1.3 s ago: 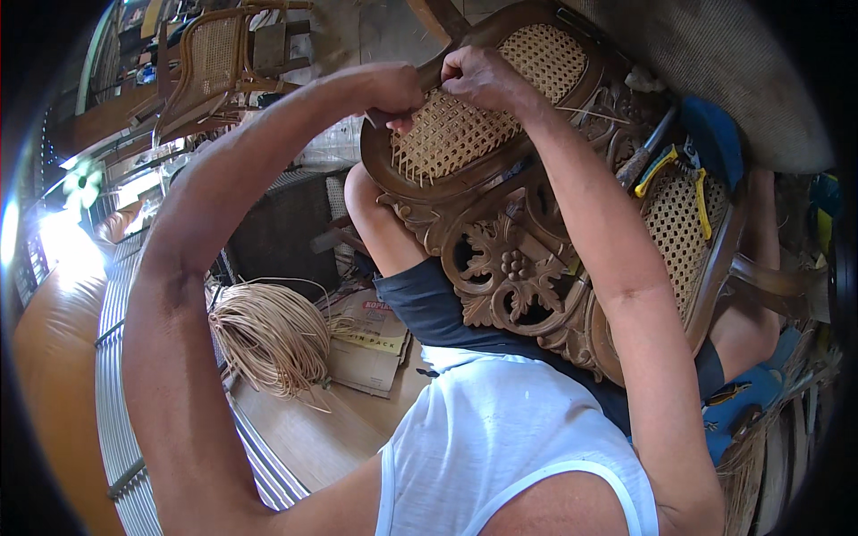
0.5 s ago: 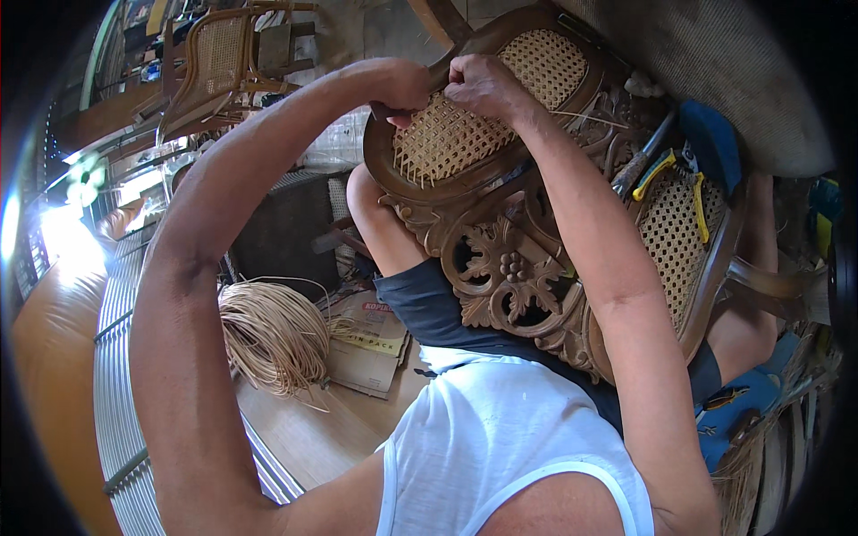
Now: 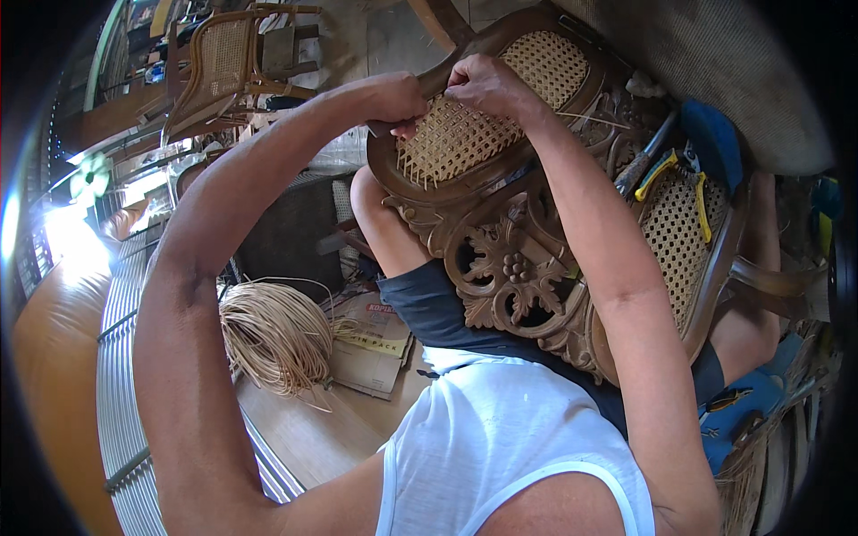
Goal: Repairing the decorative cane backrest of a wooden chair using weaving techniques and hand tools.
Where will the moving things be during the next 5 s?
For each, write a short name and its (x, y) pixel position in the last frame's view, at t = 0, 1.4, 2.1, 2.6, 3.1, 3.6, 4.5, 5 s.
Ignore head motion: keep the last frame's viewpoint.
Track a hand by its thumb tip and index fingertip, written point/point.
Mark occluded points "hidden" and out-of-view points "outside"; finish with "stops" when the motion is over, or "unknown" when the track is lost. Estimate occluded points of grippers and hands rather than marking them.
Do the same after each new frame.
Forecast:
left hand: (426, 109)/(407, 124) (429, 111)/(411, 133) (420, 103)/(401, 108) (422, 103)/(406, 102) (421, 105)/(404, 109) (418, 100)/(411, 92) stops

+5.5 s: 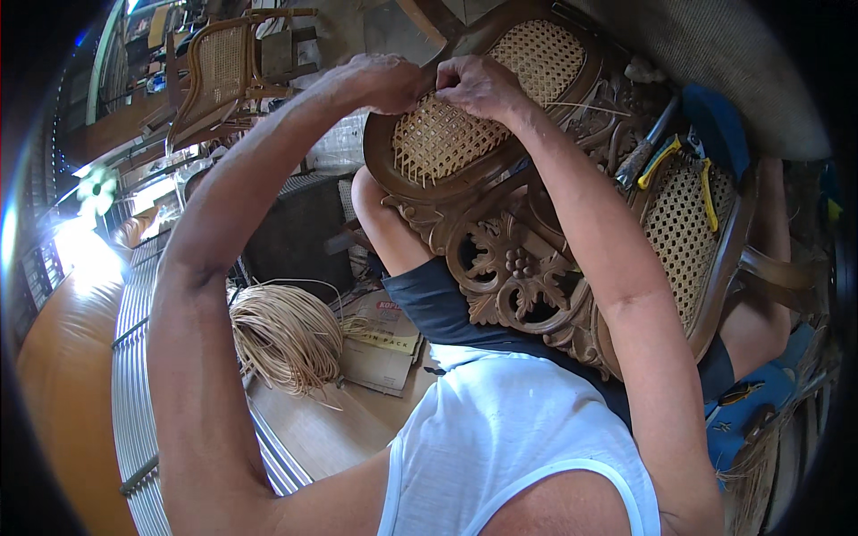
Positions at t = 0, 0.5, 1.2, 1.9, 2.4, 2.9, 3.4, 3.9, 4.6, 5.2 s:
yellow and green pruning shears: (685, 157) (685, 157) (685, 157) (685, 157) (694, 174) (706, 215) (479, 156) (471, 132) (540, 264) (686, 170)
small blue-handled knife: hidden (410, 103) (380, 81) (398, 88) (396, 85) (396, 96) (393, 94) (388, 93) (407, 97) (423, 101)
left hand: (413, 109)/(402, 99) (427, 110)/(409, 106) (400, 85)/(374, 79) (407, 91)/(395, 92) (410, 90)/(397, 93) (407, 99)/(395, 91) (409, 93)/(402, 88) (401, 93)/(396, 92) (330, 102)/(334, 117) (420, 106)/(420, 90)
right hand: (443, 95)/(443, 89) (445, 89)/(453, 86) (557, 88)/(560, 82) (658, 149)/(702, 143) (675, 170)/(711, 152) (727, 236)/(709, 195) (498, 169)/(468, 167) (470, 143)/(467, 140) (577, 284)/(540, 221) (551, 136)/(553, 115)

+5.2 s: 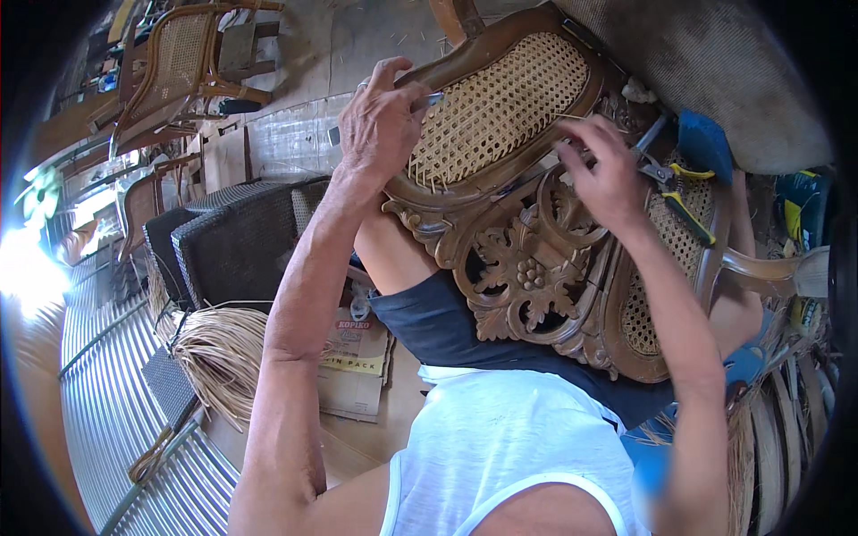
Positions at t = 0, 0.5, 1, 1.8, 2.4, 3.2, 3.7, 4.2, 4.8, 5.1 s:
small blue-handled knife: (426, 100) (427, 85) (435, 85) (421, 73) (382, 80) (380, 81) (382, 79) (387, 81) (383, 81) (394, 79)
left hand: (422, 105)/(423, 88) (425, 93)/(417, 86) (428, 94)/(417, 84) (424, 85)/(412, 83) (415, 80)/(395, 84) (418, 77)/(397, 96) (420, 76)/(396, 96) (422, 78)/(395, 97) (418, 78)/(392, 100) (436, 81)/(395, 91)
right hand: (562, 149)/(565, 129) (449, 105)/(440, 93) (446, 97)/(444, 91) (449, 96)/(448, 93) (452, 87)/(452, 81) (457, 93)/(457, 86) (453, 87)/(453, 83) (455, 91)/(460, 86) (465, 76)/(468, 72) (560, 76)/(562, 79)

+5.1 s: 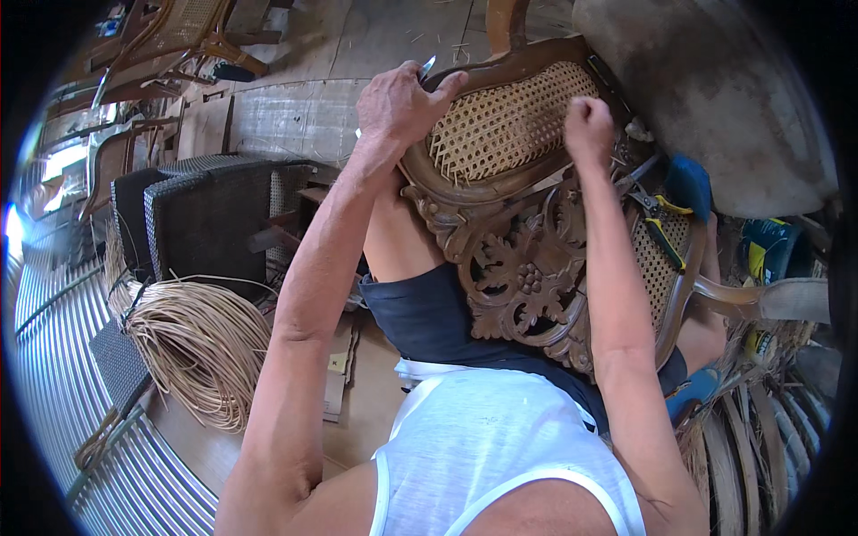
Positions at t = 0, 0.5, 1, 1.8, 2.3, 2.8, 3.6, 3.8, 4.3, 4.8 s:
yellow and green pruning shears: (657, 216) (657, 216) (646, 205) (604, 219) (583, 191) (577, 190) (657, 215) (660, 210) stops
left hand: (468, 81)/(418, 82) (462, 93)/(415, 72) (557, 112)/(551, 97) (590, 159)/(589, 150) (604, 154)/(601, 144) (601, 158)/(599, 149) (556, 61)/(548, 44) (457, 51)/(435, 34) (552, 129)/(551, 123) (549, 130)/(547, 125)
right hand: (574, 101)/(573, 104) (611, 239)/(615, 234) (632, 216)/(656, 183) (614, 205)/(588, 209) (595, 163)/(571, 177) (583, 157)/(567, 174) (629, 213)/(644, 204) (644, 206)/(673, 192) (564, 156)/(570, 139) (559, 157)/(565, 140)

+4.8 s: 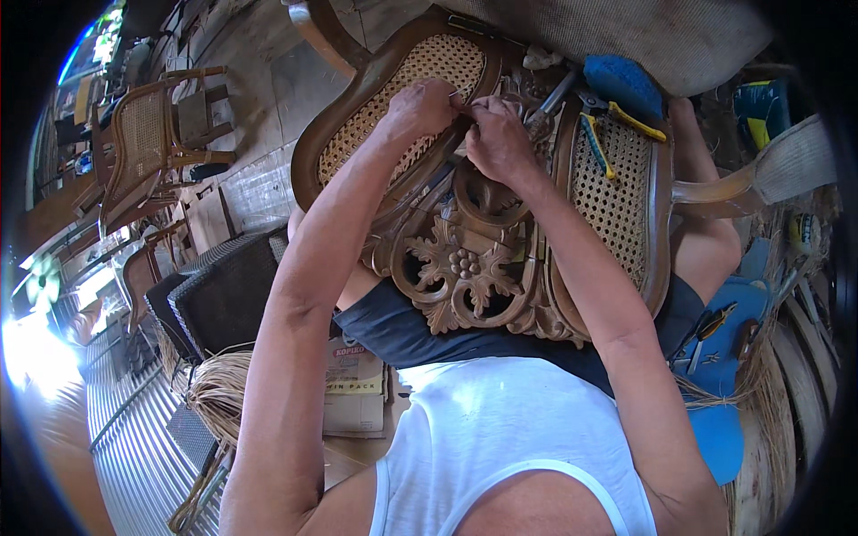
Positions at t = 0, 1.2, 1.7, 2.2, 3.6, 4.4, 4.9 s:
left hand: (453, 109)/(452, 104) (444, 104)/(444, 93) (447, 112)/(431, 102) (450, 109)/(435, 100) (311, 137)/(311, 157) (292, 145)/(295, 163) (334, 180)/(308, 181)
right hand: (467, 131)/(469, 111) (617, 158)/(613, 145) (620, 156)/(616, 150) (624, 155)/(620, 150) (652, 196)/(648, 206) (644, 232)/(677, 209) (783, 208)/(747, 168)

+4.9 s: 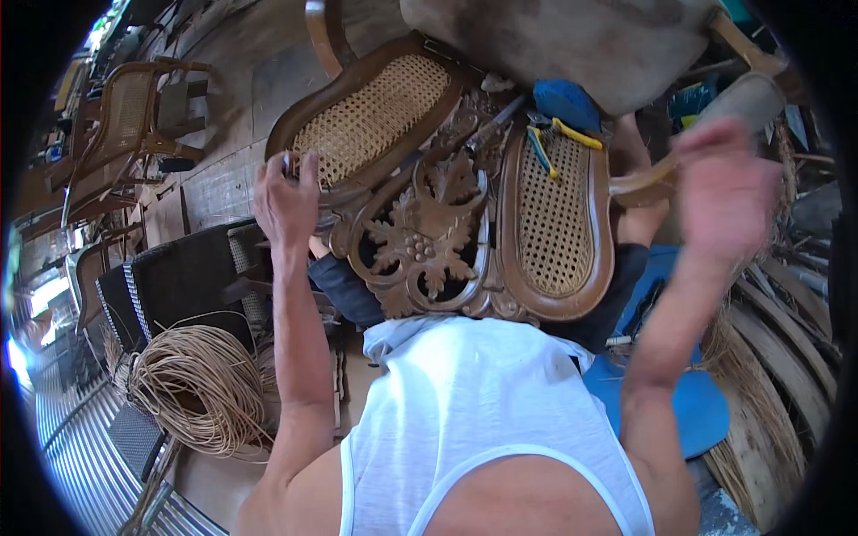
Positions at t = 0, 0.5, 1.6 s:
small blue-handled knife: (288, 163) (308, 139) hidden
left hand: (312, 159)/(287, 160) (327, 139)/(299, 141) (269, 90)/(254, 100)

